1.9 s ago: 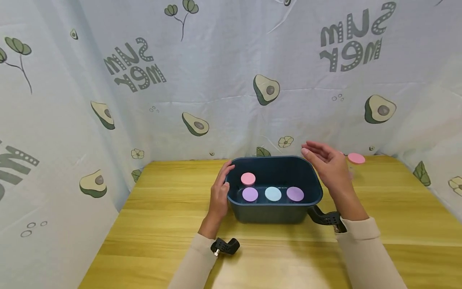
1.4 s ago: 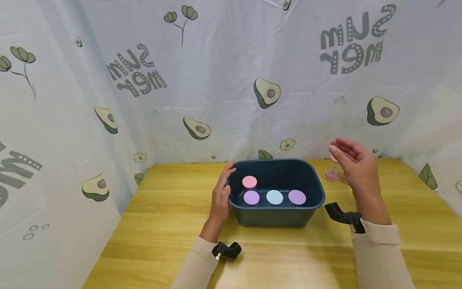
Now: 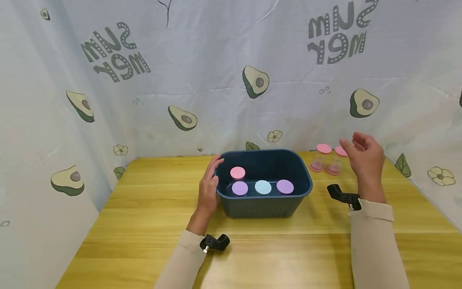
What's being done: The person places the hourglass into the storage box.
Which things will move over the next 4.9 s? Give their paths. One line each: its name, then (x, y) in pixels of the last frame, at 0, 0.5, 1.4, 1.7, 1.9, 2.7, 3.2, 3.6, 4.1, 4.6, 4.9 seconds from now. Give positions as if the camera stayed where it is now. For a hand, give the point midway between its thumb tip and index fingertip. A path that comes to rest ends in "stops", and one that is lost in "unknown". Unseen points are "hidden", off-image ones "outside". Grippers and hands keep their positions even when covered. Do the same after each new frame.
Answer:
pink hourglass: (337, 161) (337, 161) (337, 158) (337, 158) (337, 157) (338, 158) (341, 154) (344, 147) (348, 143) (341, 140) (330, 140)
right hand: (361, 136) (360, 141) (355, 146) (355, 147) (354, 148) (353, 149) (356, 144) (358, 137) (364, 131) (357, 128) (346, 127)

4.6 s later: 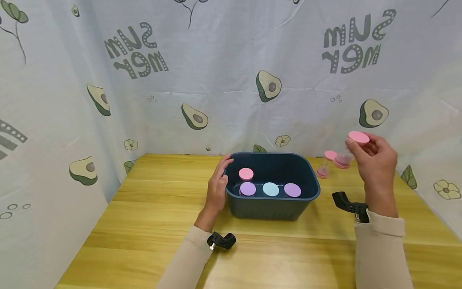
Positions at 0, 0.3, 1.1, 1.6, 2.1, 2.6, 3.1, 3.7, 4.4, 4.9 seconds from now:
pink hourglass: (351, 149) (340, 149) (321, 144) (303, 150) (290, 157) (281, 162) (275, 167) (270, 173) (269, 176) (269, 177)
right hand: (367, 138) (356, 137) (332, 133) (312, 139) (298, 146) (289, 152) (282, 158) (278, 167) (276, 173) (277, 174)

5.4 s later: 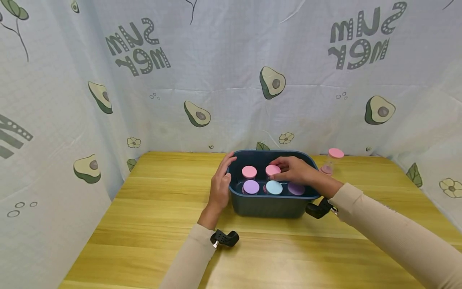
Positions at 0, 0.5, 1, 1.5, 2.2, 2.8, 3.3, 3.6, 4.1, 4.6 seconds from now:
right hand: (280, 173) (281, 173) (282, 165) (283, 162) (287, 158) (294, 152) (307, 149) (313, 147) (326, 143) (339, 139)

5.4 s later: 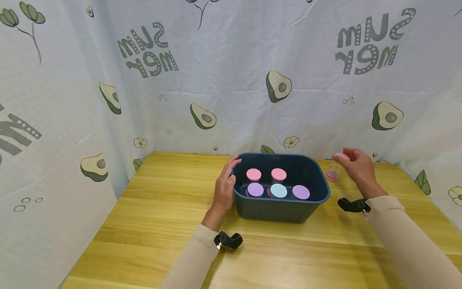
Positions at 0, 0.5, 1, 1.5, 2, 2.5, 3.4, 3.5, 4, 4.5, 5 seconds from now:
pink hourglass: (336, 167) (336, 169) (336, 168) (336, 168) (336, 164) (339, 161) (330, 160) (329, 158) (324, 153) (315, 143) (305, 151)
right hand: (351, 152) (350, 158) (351, 160) (351, 160) (352, 157) (353, 155) (346, 147) (345, 146) (344, 140) (341, 134) (332, 138)

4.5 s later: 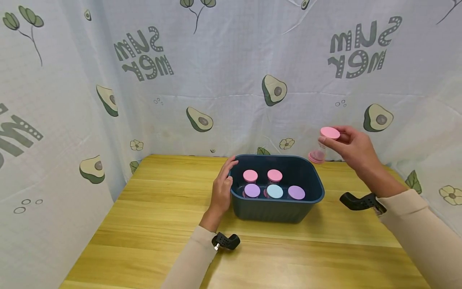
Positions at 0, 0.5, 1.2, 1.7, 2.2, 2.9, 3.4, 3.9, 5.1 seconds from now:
pink hourglass: (323, 145) (314, 149) (303, 161) (300, 168) (298, 171) (291, 177) (290, 180) (290, 182) (291, 184)
right hand: (336, 135) (328, 139) (316, 151) (311, 159) (309, 162) (303, 170) (301, 174) (301, 177) (301, 181)

